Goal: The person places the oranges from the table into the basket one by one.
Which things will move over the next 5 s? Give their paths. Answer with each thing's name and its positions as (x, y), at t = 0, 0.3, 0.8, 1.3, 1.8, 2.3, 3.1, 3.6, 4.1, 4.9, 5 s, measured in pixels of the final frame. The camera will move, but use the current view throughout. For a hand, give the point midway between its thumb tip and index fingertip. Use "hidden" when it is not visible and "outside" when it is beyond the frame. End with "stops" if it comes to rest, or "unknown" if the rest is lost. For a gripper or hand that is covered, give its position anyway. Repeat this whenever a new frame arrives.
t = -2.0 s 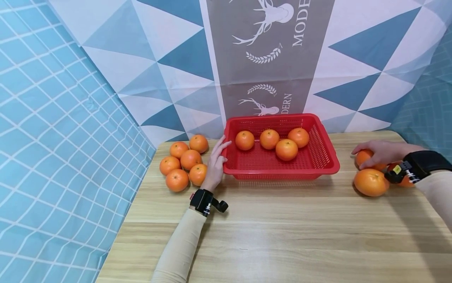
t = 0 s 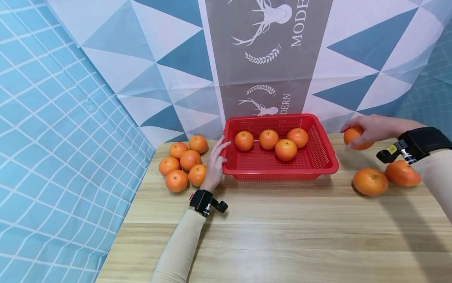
orange: (357, 138) (355, 131) (339, 126) (317, 124) (296, 124) (273, 130) (259, 141) (256, 147) (257, 151) stops
right hand: (347, 141) (343, 134) (327, 128) (305, 128) (283, 129) (262, 136) (248, 146) (245, 151) (247, 155) stops

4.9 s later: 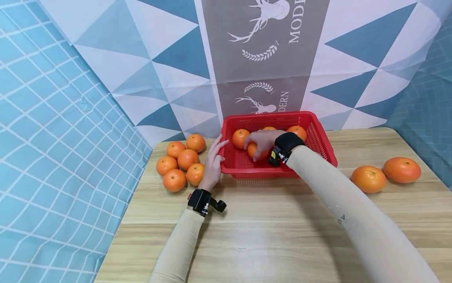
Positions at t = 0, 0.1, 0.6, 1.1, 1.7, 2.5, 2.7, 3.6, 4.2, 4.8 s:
right hand: (246, 156) (247, 156) (247, 156) (247, 154) (249, 146) (265, 140) (273, 140) (316, 134) (331, 140) (348, 158)

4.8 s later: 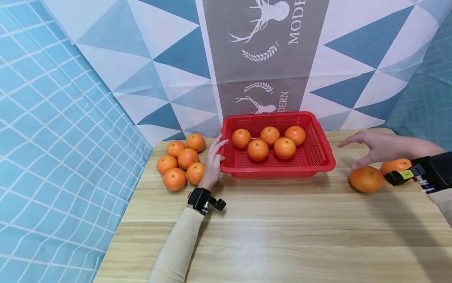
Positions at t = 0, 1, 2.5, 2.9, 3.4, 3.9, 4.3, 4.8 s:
yellowish orange: (367, 179) (365, 180) (370, 168) (372, 156) (363, 148) (342, 141) (323, 138) (310, 138)
right hand: (346, 158) (355, 180) (359, 169) (361, 158) (352, 152) (330, 145) (314, 143) (302, 143)

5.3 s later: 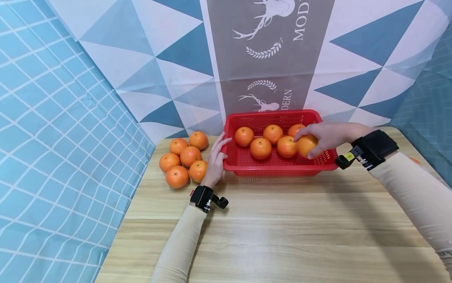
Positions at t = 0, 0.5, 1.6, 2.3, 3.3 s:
yellowish orange: (309, 146) (305, 152) (301, 157) (301, 157) (305, 159)
right hand: (301, 151) (298, 158) (295, 166) (295, 166) (303, 150)

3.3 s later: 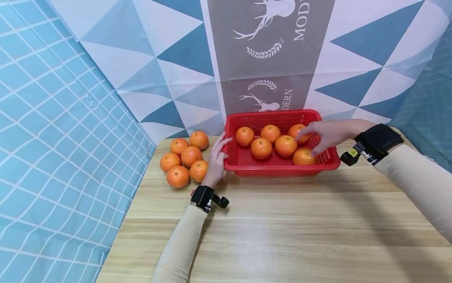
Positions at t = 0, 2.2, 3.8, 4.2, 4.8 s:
orange: (407, 168) (407, 168) hidden hidden (408, 141)

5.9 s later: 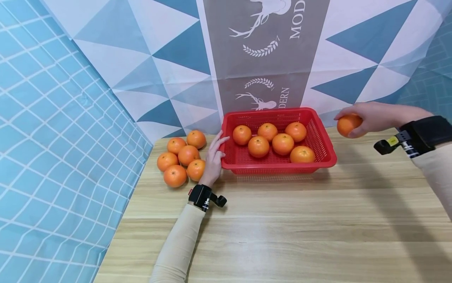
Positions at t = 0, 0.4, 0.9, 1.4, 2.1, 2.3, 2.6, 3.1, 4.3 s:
orange: (352, 126) (323, 126) (296, 135) (282, 141) (274, 148) (274, 149) (273, 153) (272, 156) (271, 158)
right hand: (343, 131) (314, 131) (287, 139) (274, 144) (265, 152) (264, 154) (264, 158) (265, 161) (266, 164)

